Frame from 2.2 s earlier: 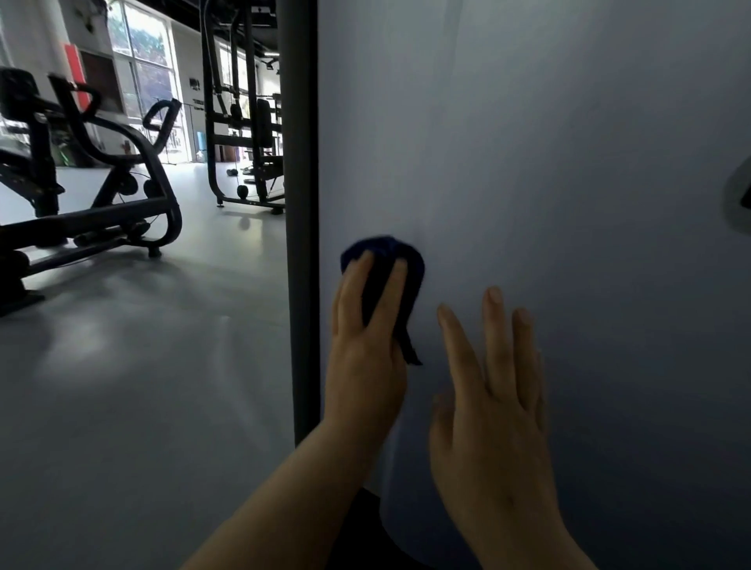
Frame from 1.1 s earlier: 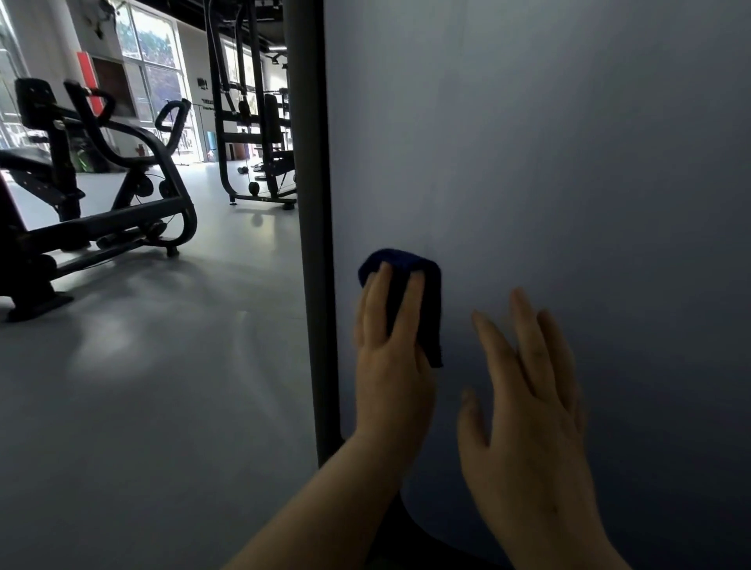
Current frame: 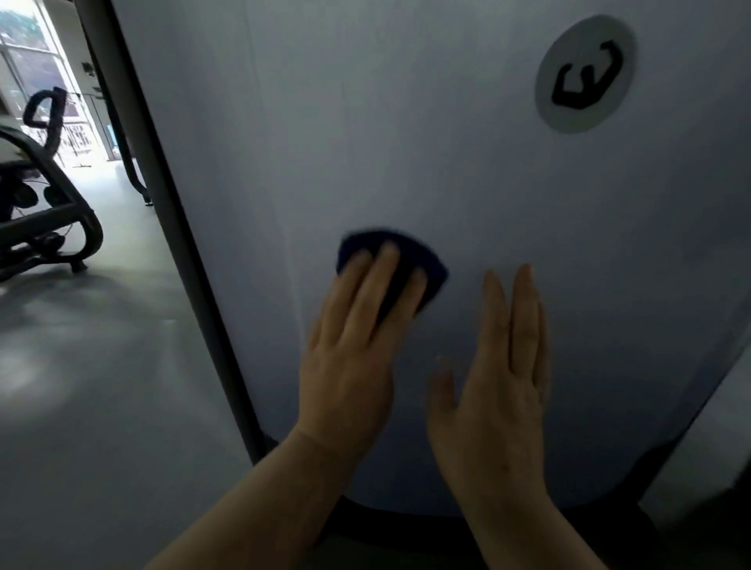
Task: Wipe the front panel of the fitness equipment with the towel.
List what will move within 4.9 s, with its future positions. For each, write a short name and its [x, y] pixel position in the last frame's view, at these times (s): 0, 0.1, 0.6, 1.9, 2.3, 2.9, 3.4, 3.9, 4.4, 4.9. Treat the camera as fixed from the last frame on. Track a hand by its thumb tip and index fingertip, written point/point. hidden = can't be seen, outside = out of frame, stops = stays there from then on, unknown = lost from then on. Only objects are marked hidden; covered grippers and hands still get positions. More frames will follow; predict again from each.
dark blue towel: [391, 270] [404, 290] [468, 217] [635, 243] [684, 250] outside outside outside outside outside
left hand: [371, 314]/[404, 260] [385, 326]/[420, 282] [431, 258]/[475, 212] [614, 263]/[616, 254] [656, 275]/[661, 263] [733, 247]/[723, 242] [740, 295]/[722, 293] outside outside outside
right hand: [441, 363]/[498, 278] [447, 371]/[506, 284] [496, 356]/[561, 276] [614, 347]/[691, 282] [658, 347]/[737, 283] [690, 347]/[744, 292] [736, 349]/outside [710, 348]/outside [745, 312]/outside outside

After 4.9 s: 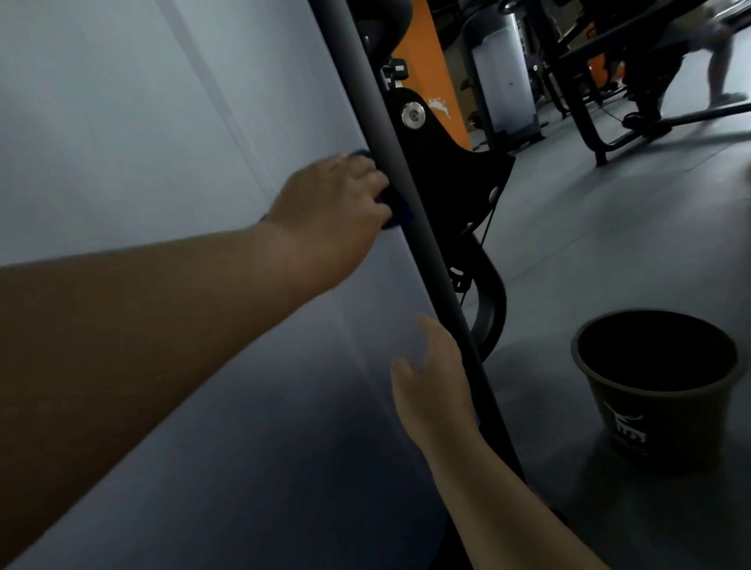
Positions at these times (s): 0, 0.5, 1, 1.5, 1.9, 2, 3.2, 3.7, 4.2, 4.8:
dark blue towel: [381, 194] [392, 213] [419, 295] [390, 337] [371, 346] [354, 294] [312, 375] [293, 405] [248, 344] [246, 382]
left hand: [366, 210]/[366, 216] [411, 225]/[411, 222] [427, 320]/[433, 306] [379, 364]/[381, 352] [356, 367]/[362, 356] [335, 323]/[345, 314] [226, 474]/[201, 368] [225, 507]/[184, 419] [226, 533]/[159, 470] [223, 569]/[151, 504]
right hand: [403, 358]/[417, 310] [412, 353]/[422, 306] [432, 378]/[432, 325] [398, 409]/[418, 352] [385, 423]/[399, 364] [382, 429]/[392, 370] [300, 405]/[324, 353] [290, 439]/[279, 393] [262, 388]/[234, 335] [253, 427]/[225, 380]

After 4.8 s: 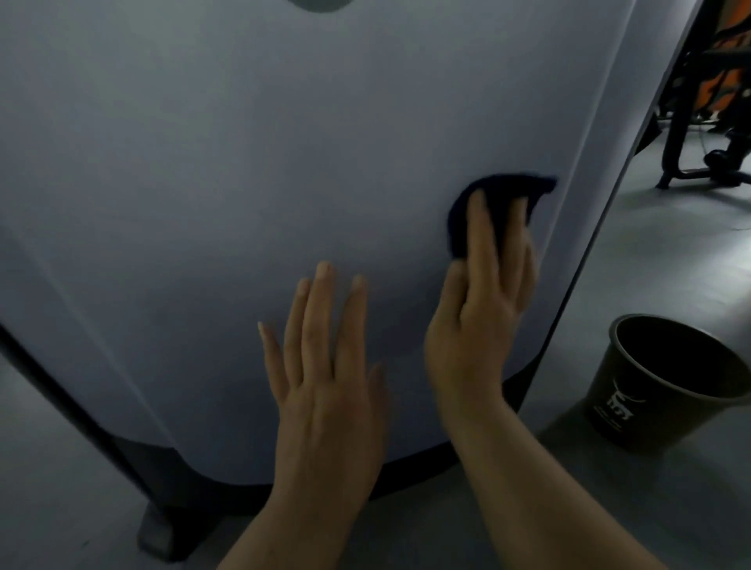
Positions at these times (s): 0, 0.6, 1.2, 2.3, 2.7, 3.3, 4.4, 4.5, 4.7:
dark blue towel: [493, 212] [370, 233] [294, 181] [179, 226] [149, 263] [60, 266] [29, 303] [46, 338] [8, 286]
left hand: [376, 366]/[347, 284] [300, 352]/[261, 280] [204, 361]/[168, 283] [136, 368]/[57, 308] [83, 362]/[34, 304] [48, 374]/outside [33, 400]/outside [37, 405]/outside [56, 405]/[22, 364]
right hand: [463, 259]/[477, 199] [370, 279]/[349, 228] [311, 255]/[268, 185] [216, 283]/[147, 230] [190, 301]/[112, 259] [69, 310]/[34, 275] [28, 359]/[6, 316] [48, 391]/[25, 350] [9, 337]/[3, 287]

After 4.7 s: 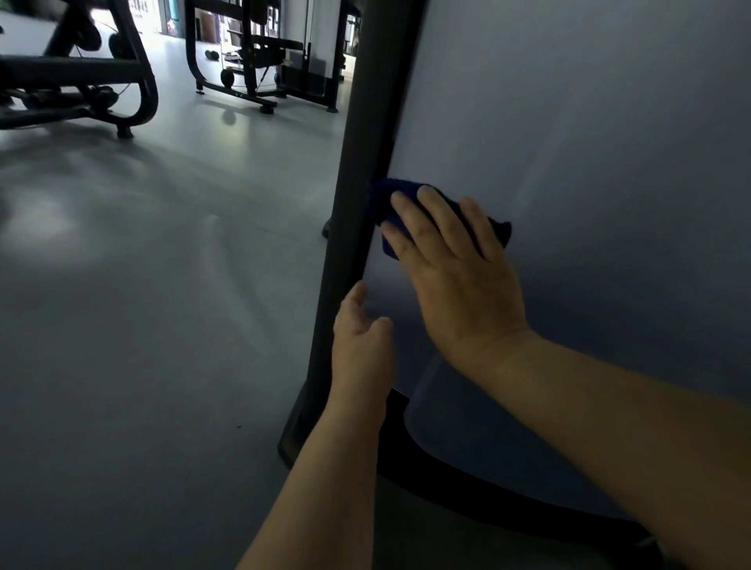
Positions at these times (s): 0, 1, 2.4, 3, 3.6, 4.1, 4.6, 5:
dark blue towel: [432, 219] [422, 329] [359, 342] [414, 377] [537, 320] [539, 344] [583, 391] [623, 410]
left hand: [380, 322]/[357, 276] [375, 359]/[354, 324] [353, 393]/[335, 365] [365, 390]/[361, 352] [441, 395]/[438, 336] [464, 402]/[460, 330] [489, 410]/[516, 340] [531, 416]/[559, 346]
right hand: [428, 261]/[409, 215] [431, 367]/[406, 321] [357, 382]/[331, 337] [417, 404]/[397, 372] [531, 352]/[520, 311] [533, 374]/[521, 332] [591, 410]/[554, 376] [620, 426]/[604, 394]

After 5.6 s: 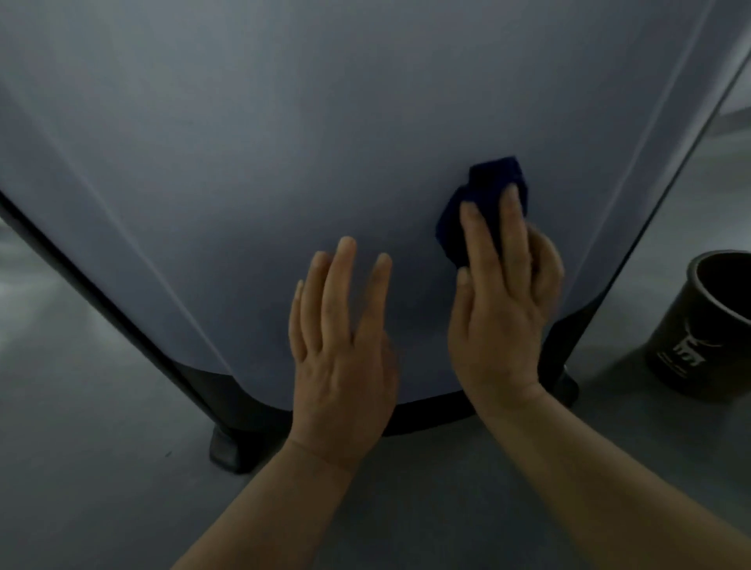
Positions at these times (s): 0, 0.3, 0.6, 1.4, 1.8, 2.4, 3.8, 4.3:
dark blue towel: [483, 214] [480, 247] [496, 280] [618, 208] [646, 183] [637, 236] [590, 285] [587, 294]
left hand: [372, 328]/[366, 259] [402, 326]/[423, 259] [470, 282]/[480, 240] [579, 221]/[610, 190] [631, 195]/[713, 137] [653, 168]/outside [583, 277]/[654, 230] [550, 298]/[623, 260]
right hand: [475, 264]/[483, 210] [477, 289]/[490, 238] [448, 316]/[483, 271] [573, 260]/[625, 194] [587, 239]/[637, 169] [623, 241]/[667, 195] [587, 285]/[615, 264] [581, 293]/[612, 268]

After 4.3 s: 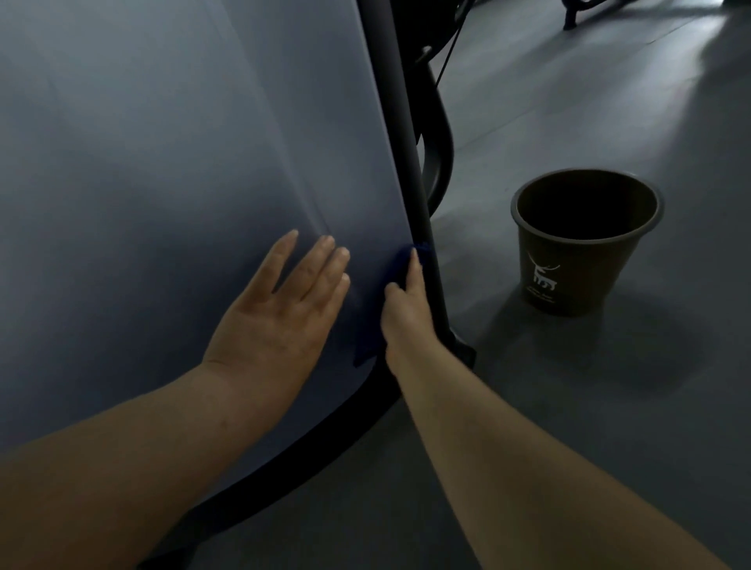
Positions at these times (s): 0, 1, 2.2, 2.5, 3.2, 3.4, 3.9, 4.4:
dark blue towel: [393, 282] [332, 300] [291, 248] [274, 310] [217, 287] [219, 340] [127, 307] [47, 318]
left hand: [311, 319]/[349, 259] [265, 368]/[297, 304] [171, 387]/[217, 315] [164, 398]/[196, 333] [156, 438]/[147, 369] [189, 462]/[147, 391] [146, 489]/[81, 430] [119, 510]/[44, 460]
right hand: [381, 285]/[409, 246] [323, 331]/[348, 271] [296, 305]/[290, 236] [291, 362]/[263, 303] [260, 346]/[199, 298] [269, 365]/[202, 341] [201, 351]/[113, 316] [137, 372]/[26, 332]

